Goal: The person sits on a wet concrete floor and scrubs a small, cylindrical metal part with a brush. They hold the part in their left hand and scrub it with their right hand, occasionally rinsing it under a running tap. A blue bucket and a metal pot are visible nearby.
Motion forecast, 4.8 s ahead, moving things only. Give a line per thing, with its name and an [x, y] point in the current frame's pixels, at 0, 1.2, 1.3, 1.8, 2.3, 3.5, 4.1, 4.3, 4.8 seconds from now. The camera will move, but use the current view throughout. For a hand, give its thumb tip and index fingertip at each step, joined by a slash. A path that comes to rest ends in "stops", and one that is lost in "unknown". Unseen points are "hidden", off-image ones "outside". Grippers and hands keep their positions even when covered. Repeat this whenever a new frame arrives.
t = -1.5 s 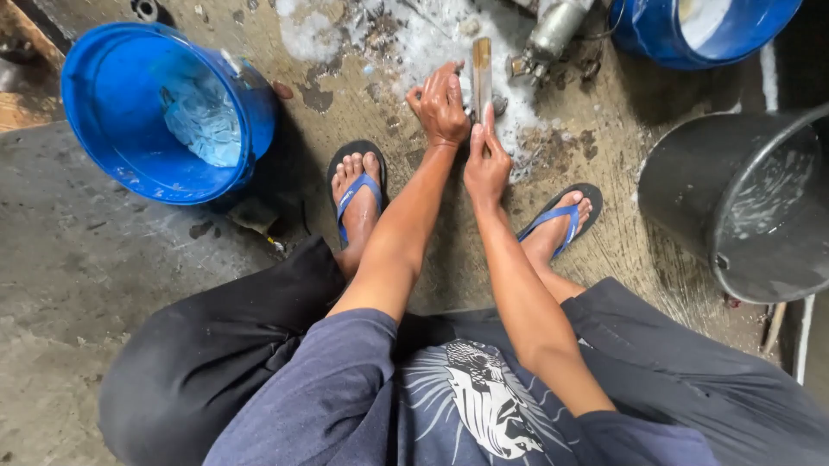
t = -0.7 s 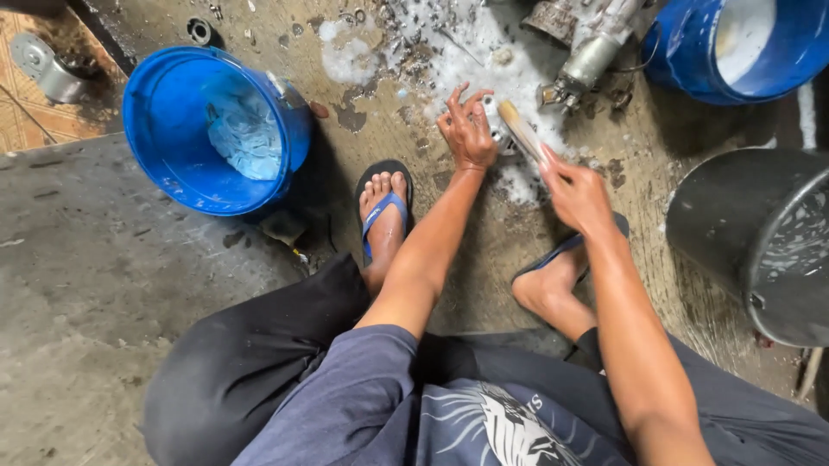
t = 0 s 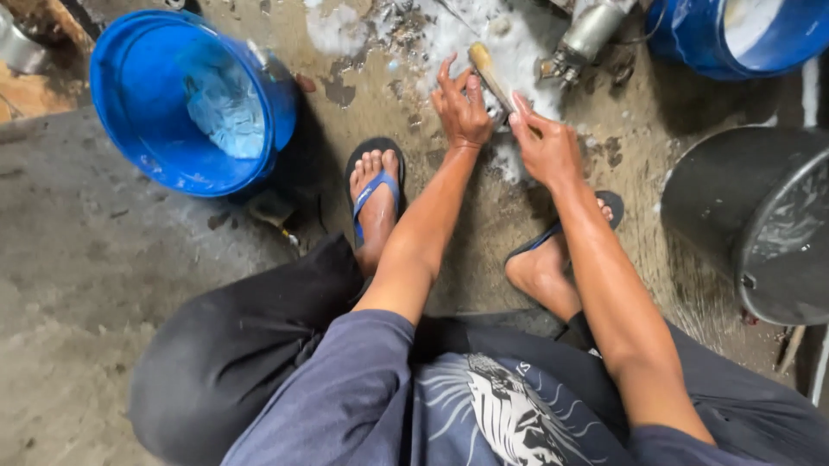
wooden-handled wire brush: [494, 78] [494, 84] [503, 90] [500, 81] [534, 108] [509, 106] [507, 123] [511, 74] [515, 104]
left hand: [471, 80]/[456, 57] [470, 80]/[450, 55] [469, 77]/[448, 53] [473, 80]/[451, 56] [475, 74]/[453, 49] [467, 72]/[451, 39] [474, 65]/[488, 52] [473, 68]/[486, 55] [473, 62]/[485, 50]
right hand: [514, 118]/[514, 98] [518, 118]/[518, 98] [525, 131]/[527, 112] [526, 118]/[526, 95] [559, 142]/[558, 119] [525, 147]/[528, 128] [504, 162]/[505, 144] [511, 118]/[514, 101] [508, 141]/[518, 124]

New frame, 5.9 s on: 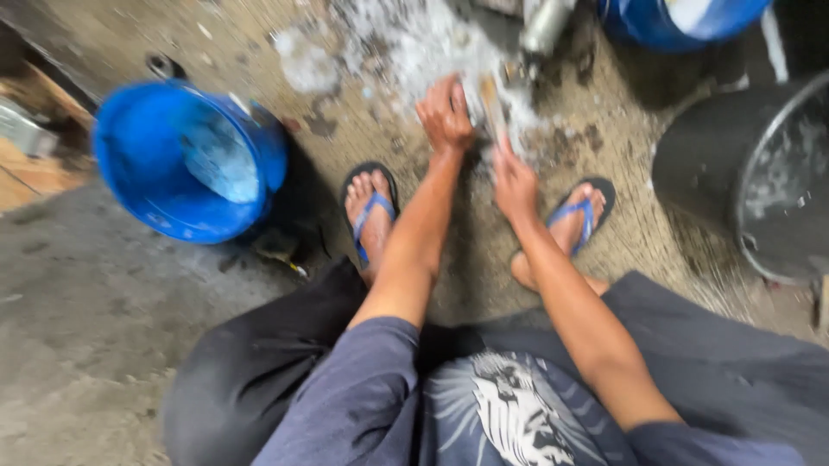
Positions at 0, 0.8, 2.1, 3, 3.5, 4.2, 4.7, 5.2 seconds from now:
wooden-handled wire brush: [494, 111] [482, 100] hidden [472, 109] [479, 102] [479, 94] [487, 105] [480, 136]
small cylindrical metal housing with flange: [475, 116] [473, 120] [443, 111] [457, 101] [462, 105] [465, 97] [472, 107] [472, 99]
left hand: [458, 89]/[461, 74] [453, 91]/[442, 67] [413, 97]/[417, 93] [420, 72]/[434, 64] [422, 76]/[434, 69] [425, 75]/[438, 67] [441, 76]/[439, 72] [429, 68]/[430, 62]
right hand: [499, 156]/[500, 137] [498, 137]/[498, 114] [699, 15]/[696, 53] [465, 163]/[475, 142] [472, 153]/[482, 132] [473, 156]/[483, 135] [486, 149]/[491, 128] [478, 170]/[485, 150]

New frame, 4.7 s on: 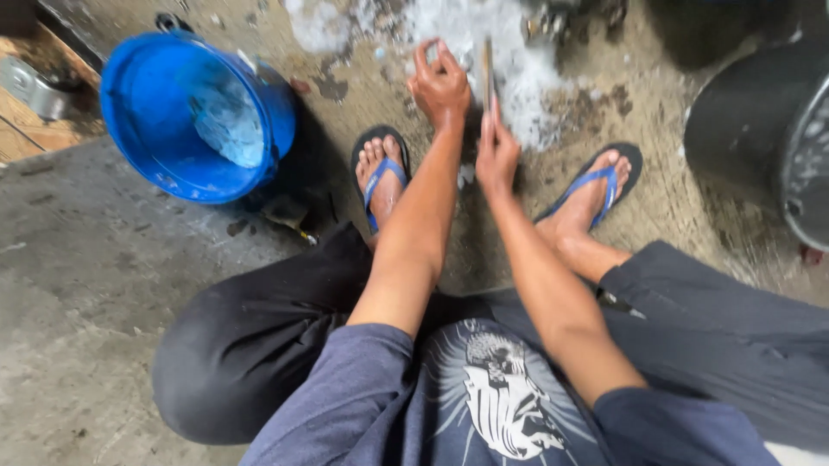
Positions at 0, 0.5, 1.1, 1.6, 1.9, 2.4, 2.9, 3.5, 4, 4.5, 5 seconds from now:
wooden-handled wire brush: [488, 78] [481, 111] [484, 118] [482, 94] [485, 90] [488, 77] [484, 137] [485, 115] [615, 14] stops
small cylindrical metal housing with flange: [473, 80] [472, 71] [473, 75] [466, 66] [468, 70] [468, 75] [473, 79] [469, 64] [467, 62] [444, 73] [448, 73]
left hand: [439, 47]/[437, 43] [426, 38]/[427, 32] [429, 45]/[426, 38] [426, 47]/[423, 40] [428, 50]/[424, 44] [427, 48]/[425, 44] [427, 47]/[426, 43] [423, 37]/[424, 29] [437, 37]/[421, 30] [452, 101]/[434, 51] [413, 36]/[425, 27]
right hand: [486, 125]/[493, 103] [479, 148]/[487, 127] [474, 148]/[485, 129] [474, 146]/[484, 126] [477, 143]/[488, 122] [479, 119]/[484, 105] [475, 157]/[484, 138] [476, 146]/[484, 135] [577, 82]/[610, 57] unknown

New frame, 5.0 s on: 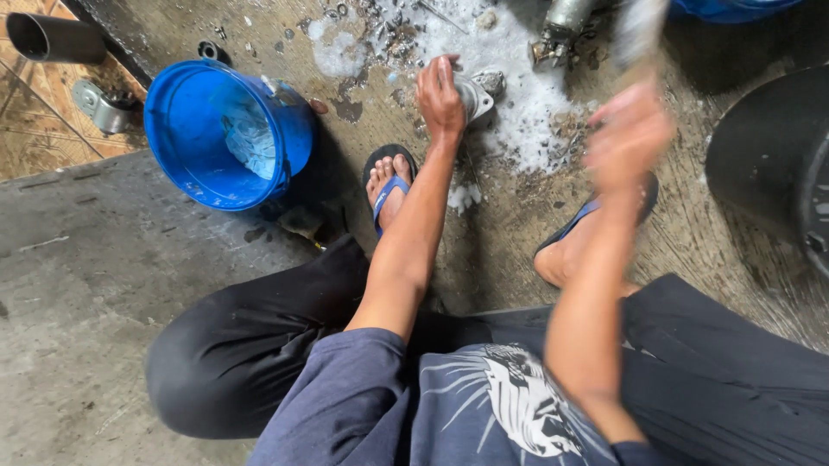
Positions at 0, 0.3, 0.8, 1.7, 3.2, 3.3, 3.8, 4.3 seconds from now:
wooden-handled wire brush: [637, 36] [487, 114] [491, 114] [496, 127] [518, 124] [522, 112] [525, 83] outside
small cylindrical metal housing with flange: [474, 97] [476, 89] [481, 98] [485, 101] [501, 95] [500, 90] [496, 97] [481, 78]
left hand: [441, 62]/[455, 54] [442, 62]/[454, 49] [448, 67]/[450, 64] [448, 73]/[451, 67] [464, 77]/[464, 79] [463, 70]/[461, 74] [462, 65]/[461, 70] [512, 79]/[458, 68]
right hand: [625, 100]/[644, 54] [485, 148]/[492, 130] [491, 140]/[499, 119] [492, 156]/[496, 148] [520, 154]/[530, 130] [519, 153]/[529, 135] [521, 123]/[531, 103] outside

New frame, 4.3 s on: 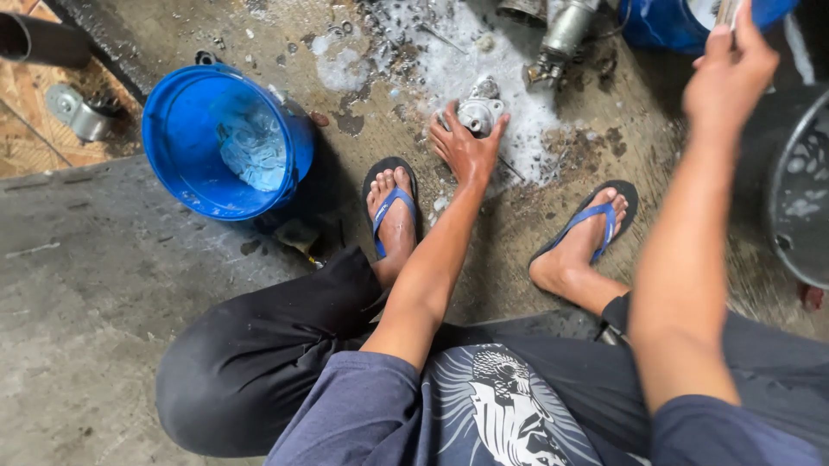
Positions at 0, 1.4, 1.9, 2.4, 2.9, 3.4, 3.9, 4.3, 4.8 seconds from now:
wooden-handled wire brush: [728, 12] [571, 68] [524, 70] [504, 66] [484, 62] [465, 58] [468, 114] [473, 93] [482, 77]
small cylindrical metal housing with flange: [478, 113] [457, 79] [437, 76] [437, 93] [458, 86] [448, 91] [455, 98] [459, 104] [465, 93]
left hand: [507, 114]/[455, 103] [473, 95]/[441, 64] [467, 94]/[414, 77] [444, 126]/[425, 66] [452, 65]/[449, 72] [443, 69]/[444, 81] [446, 75]/[441, 78] [443, 81]/[447, 101] [447, 75]/[443, 81]
right hand: [719, 30]/[739, 8] [568, 114]/[570, 94] [525, 114]/[512, 108] [741, 4]/[719, 20] unknown

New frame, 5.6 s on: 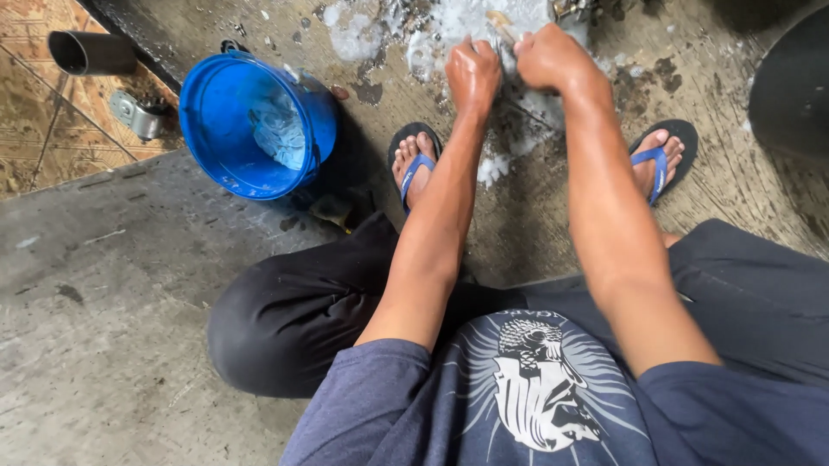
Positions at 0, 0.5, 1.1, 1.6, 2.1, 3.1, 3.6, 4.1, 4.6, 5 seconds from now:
wooden-handled wire brush: [506, 31] [530, 60] [513, 60] [529, 48] [512, 62] [520, 100] [525, 47] [527, 90] [550, 67] [544, 92]
left hand: [476, 44]/[468, 40] [482, 42]/[477, 41] [486, 44]/[487, 47] [482, 51]/[472, 41] [484, 52]/[480, 39] [496, 48]/[483, 43] [498, 53]/[483, 47] [500, 53]/[491, 47] [498, 49]/[491, 48] [502, 31]/[493, 43]
right hand: [518, 41]/[536, 57] [541, 63]/[553, 92] [512, 99]/[525, 65] [544, 69]/[543, 88] [523, 73]/[526, 100] [522, 138]/[536, 111] [533, 88]/[540, 60] [529, 124]/[536, 99] [551, 102]/[557, 79] [545, 119]/[551, 95]

